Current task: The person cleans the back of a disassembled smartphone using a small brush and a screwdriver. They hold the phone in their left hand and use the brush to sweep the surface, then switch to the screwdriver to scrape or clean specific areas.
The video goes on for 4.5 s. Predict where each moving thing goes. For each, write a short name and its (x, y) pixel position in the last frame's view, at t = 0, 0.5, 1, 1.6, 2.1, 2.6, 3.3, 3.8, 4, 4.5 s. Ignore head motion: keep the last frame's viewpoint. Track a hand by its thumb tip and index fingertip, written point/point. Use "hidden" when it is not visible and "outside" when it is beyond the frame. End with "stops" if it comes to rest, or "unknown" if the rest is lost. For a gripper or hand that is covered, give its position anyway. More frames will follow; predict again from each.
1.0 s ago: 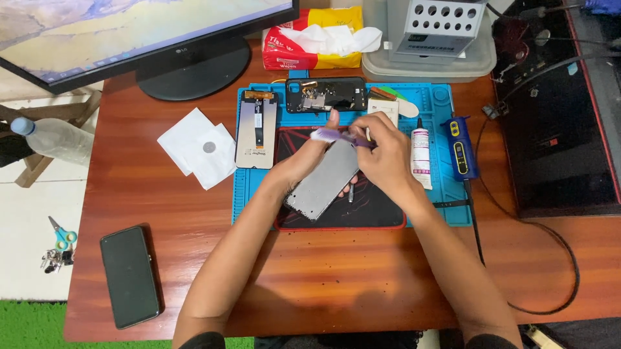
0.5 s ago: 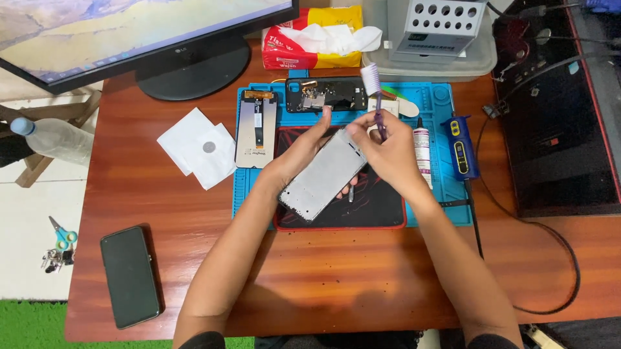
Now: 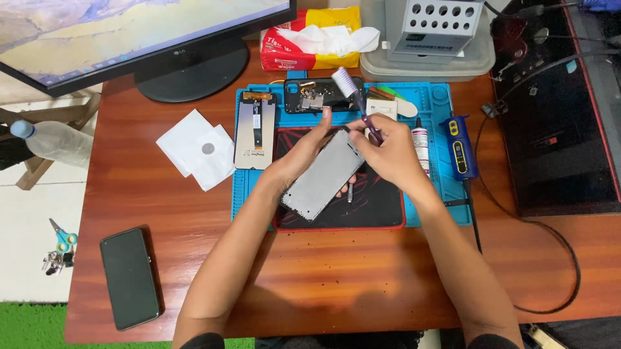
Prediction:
silver phone frame: (323, 176) (321, 176) (322, 159) (301, 132) (308, 136) (317, 141) (323, 145) (327, 148) stops
purple toothbrush: (359, 106) (352, 115) (368, 98) (384, 126) (382, 141) (380, 169) stops
silver metal screwdriver tool: (350, 191) (350, 191) (350, 191) (350, 191) (354, 170) (417, 126) hidden hidden hidden hidden
left hand: (335, 100)/(342, 116) (329, 98)/(337, 109) (304, 98)/(356, 120) (267, 86)/(310, 87) (277, 86)/(324, 88) (288, 89)/(336, 88) (301, 85)/(332, 84) (304, 84)/(333, 95) (303, 84)/(335, 94) (299, 93)/(328, 98)
right hand: (355, 134)/(350, 128) (354, 126)/(347, 128) (370, 111)/(372, 118) (380, 159)/(381, 149) (351, 162)/(361, 161) (431, 113)/(432, 115) (341, 148)/(332, 134) stops

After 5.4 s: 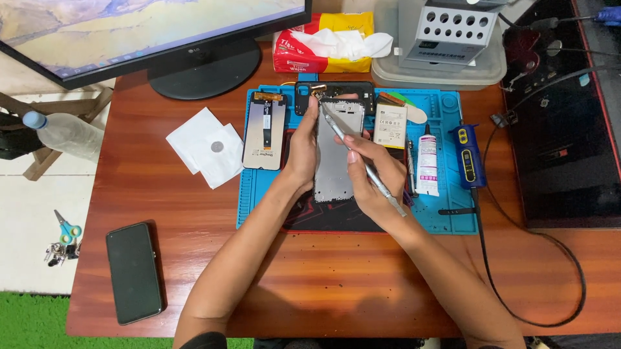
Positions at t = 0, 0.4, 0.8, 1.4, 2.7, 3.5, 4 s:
left hand: (313, 96)/(335, 98) (313, 100)/(333, 100) (317, 105)/(328, 99) (315, 104)/(332, 101) (314, 103)/(321, 94) (309, 109)/(327, 110) (313, 108)/(350, 103)

